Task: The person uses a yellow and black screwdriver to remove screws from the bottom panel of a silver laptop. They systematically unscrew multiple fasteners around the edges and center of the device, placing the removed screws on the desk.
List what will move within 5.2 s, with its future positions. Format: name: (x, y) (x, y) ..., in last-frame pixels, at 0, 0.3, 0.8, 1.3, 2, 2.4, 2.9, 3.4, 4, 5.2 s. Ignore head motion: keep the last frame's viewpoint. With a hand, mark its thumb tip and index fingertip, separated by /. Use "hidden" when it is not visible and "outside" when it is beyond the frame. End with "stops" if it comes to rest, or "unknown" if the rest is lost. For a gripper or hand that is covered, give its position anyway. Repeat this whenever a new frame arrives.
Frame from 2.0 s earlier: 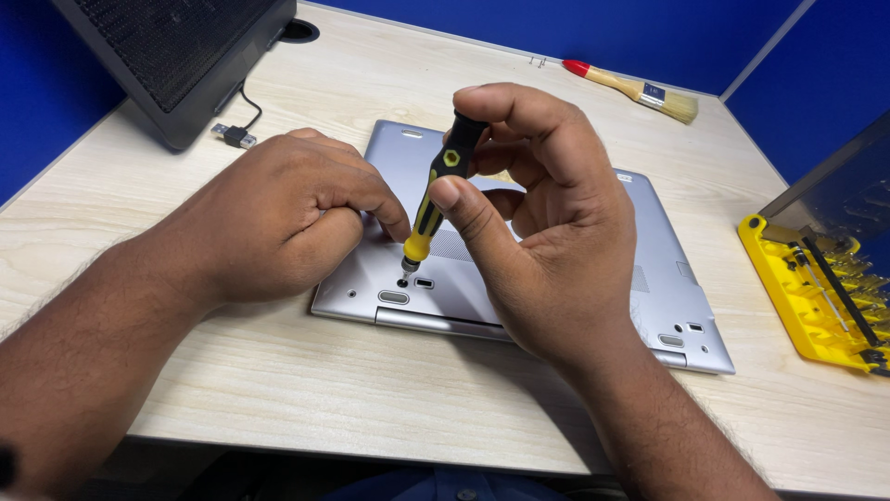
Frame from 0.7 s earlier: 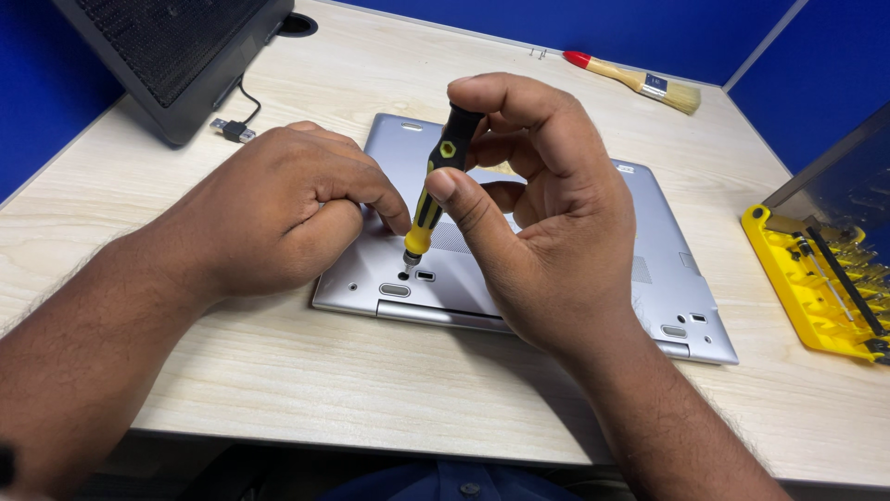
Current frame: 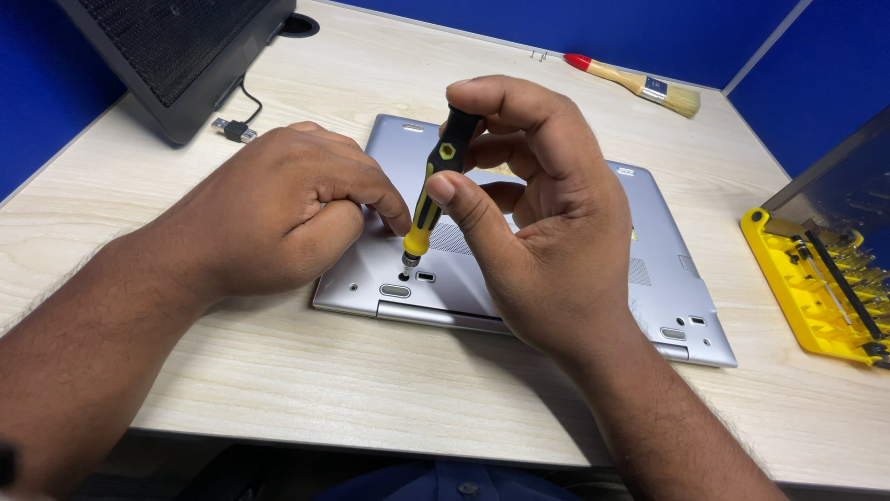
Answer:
right hand: (427, 186)/(462, 93) (426, 202)/(465, 107) (429, 185)/(490, 94) (421, 194)/(480, 103) (424, 190)/(484, 101) (426, 191)/(485, 102) (423, 191)/(484, 99) (426, 188)/(486, 99) (424, 186)/(485, 96) (419, 203)/(466, 99)

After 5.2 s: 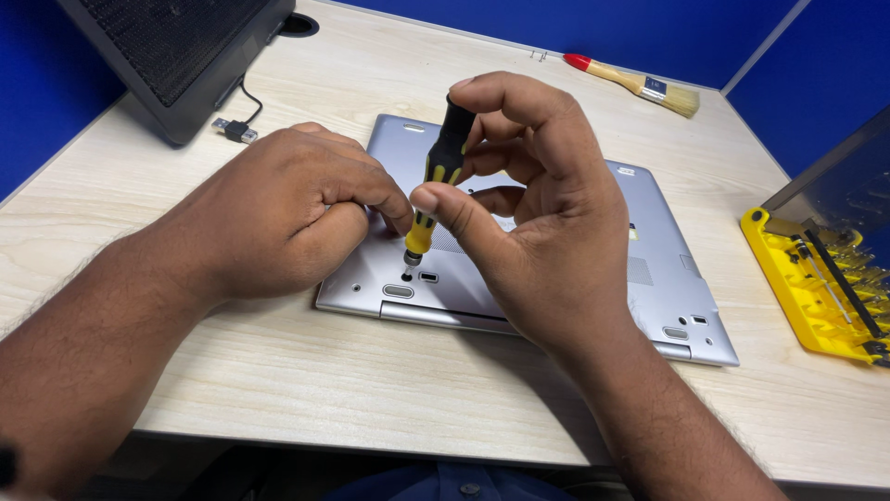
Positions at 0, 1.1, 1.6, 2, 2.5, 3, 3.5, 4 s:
right hand: (422, 204)/(469, 101) (445, 184)/(457, 95) (440, 184)/(460, 97) (441, 187)/(454, 103) (437, 185)/(448, 96) (418, 201)/(439, 107) (404, 211)/(434, 107) (398, 219)/(430, 101)

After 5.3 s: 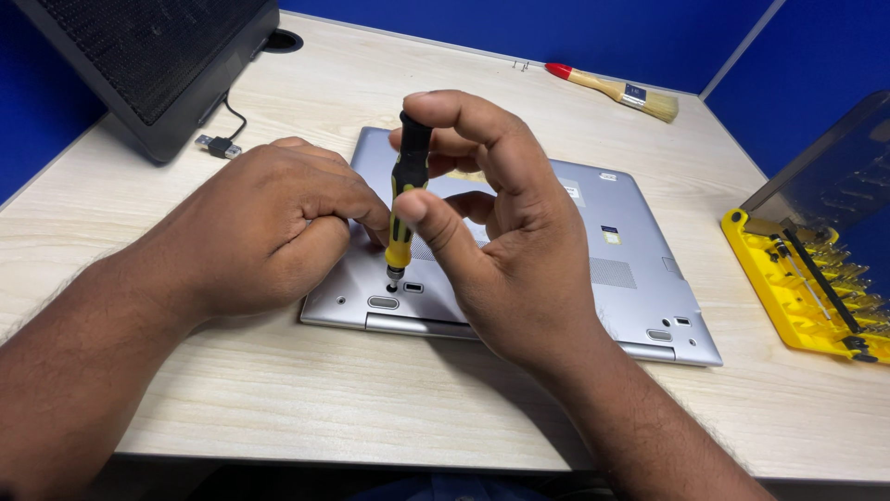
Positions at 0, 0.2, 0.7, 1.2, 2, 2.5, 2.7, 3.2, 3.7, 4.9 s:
yellow and black screwdriver: (406, 193) (411, 199) (411, 196) (407, 196) (430, 185) (476, 178) (539, 181) (725, 213) (745, 219) (735, 222)
left hand: (324, 232)/(371, 243) (325, 236)/(375, 245) (327, 233)/(377, 240) (327, 233)/(380, 242) (327, 235)/(382, 247) (332, 238)/(385, 252) (391, 247)/(433, 259) (592, 267)/(607, 265) (600, 319)/(614, 266) (611, 324)/(607, 305)
right hand: (392, 204)/(418, 107) (392, 203)/(421, 106) (397, 201)/(425, 105) (410, 197)/(430, 107) (441, 175)/(471, 91) (479, 162)/(516, 85) (550, 162)/(592, 85) (749, 183)/(806, 126) (766, 198)/(815, 165) (748, 205)/(802, 174)

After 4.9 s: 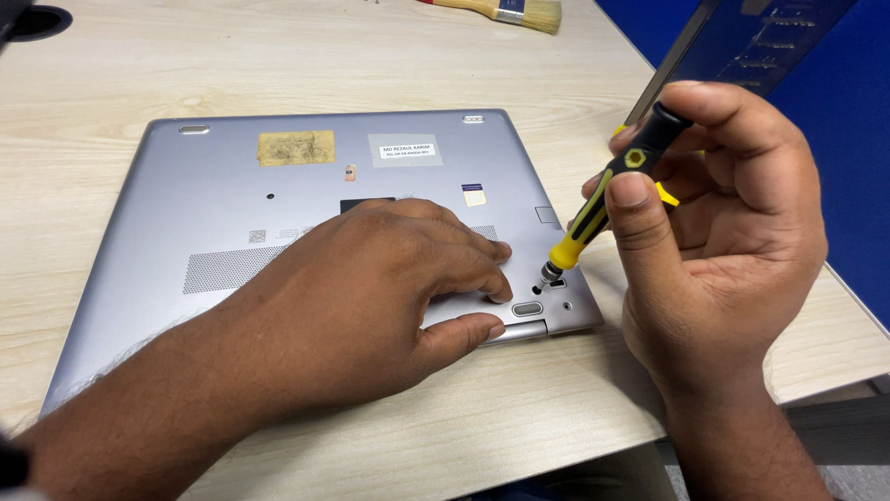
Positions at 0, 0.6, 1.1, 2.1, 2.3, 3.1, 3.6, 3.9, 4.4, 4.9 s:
yellow and black screwdriver: (606, 195) (607, 190) (611, 191) (599, 204) (604, 204) (607, 208) (621, 212) stops
left hand: (491, 336)/(492, 307) (489, 339)/(490, 311) (493, 341)/(490, 313) (487, 343)/(489, 317) (486, 342)/(488, 316) (462, 249)/(463, 237) (434, 140)/(430, 129) (434, 144)/(436, 131) (437, 143)/(433, 126) (361, 80)/(353, 83)
right hand: (615, 173)/(678, 119) (594, 179)/(658, 116) (587, 180)/(661, 119) (595, 203)/(662, 125) (608, 195)/(673, 121) (627, 194)/(675, 129) (636, 197)/(688, 120) (632, 198)/(686, 130) (633, 199)/(691, 120) (637, 196)/(696, 123)

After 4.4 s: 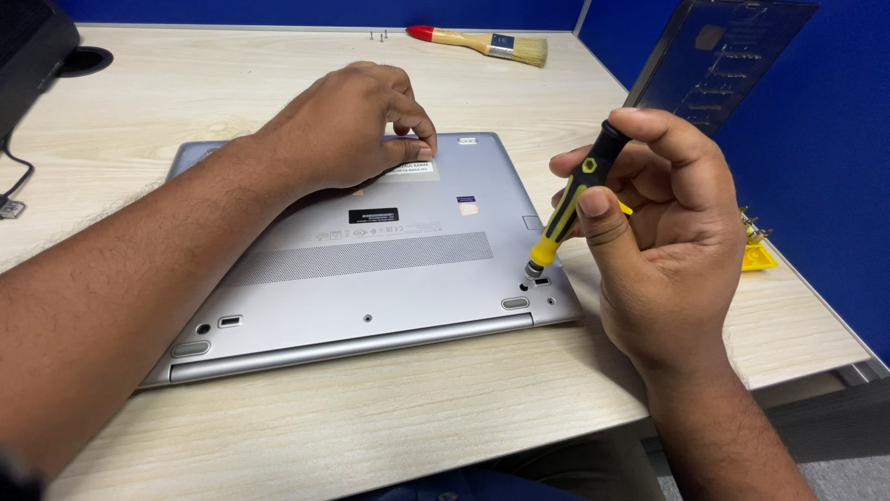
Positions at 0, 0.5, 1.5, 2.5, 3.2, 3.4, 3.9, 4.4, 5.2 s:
left hand: (430, 158)/(427, 144) (363, 107)/(356, 110) (468, 210)/(466, 207) (474, 229)/(473, 228) (477, 241)/(475, 237) (479, 239)/(474, 234) stops
right hand: (580, 187)/(621, 123) (583, 184)/(625, 125) (561, 200)/(611, 133) (561, 192)/(605, 122) (558, 185)/(613, 120) (590, 183)/(607, 122) (554, 203)/(615, 122) (548, 193)/(609, 117) (554, 189)/(610, 117)

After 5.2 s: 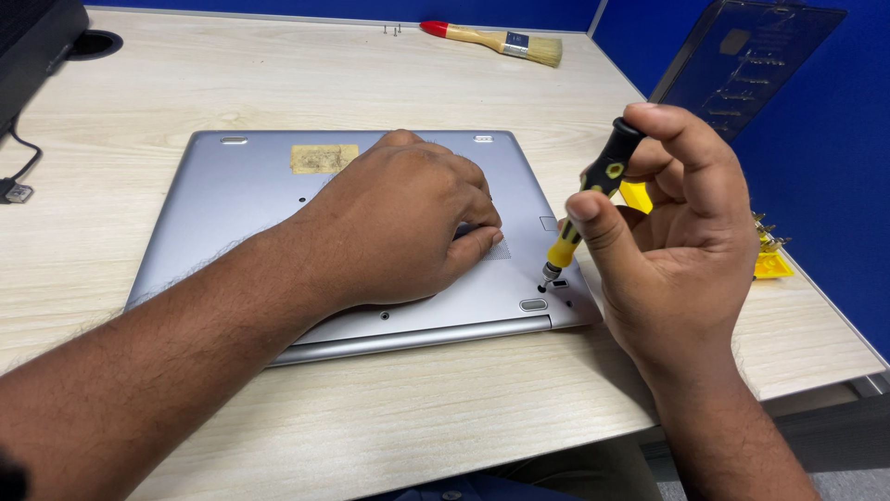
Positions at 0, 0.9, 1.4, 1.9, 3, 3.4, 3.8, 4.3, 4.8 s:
right hand: (575, 193)/(634, 120) (618, 187)/(645, 120) (593, 193)/(635, 121) (590, 192)/(646, 125) (610, 189)/(642, 119) (612, 189)/(647, 119) (619, 189)/(653, 120) (571, 212)/(641, 120) (579, 195)/(647, 128)

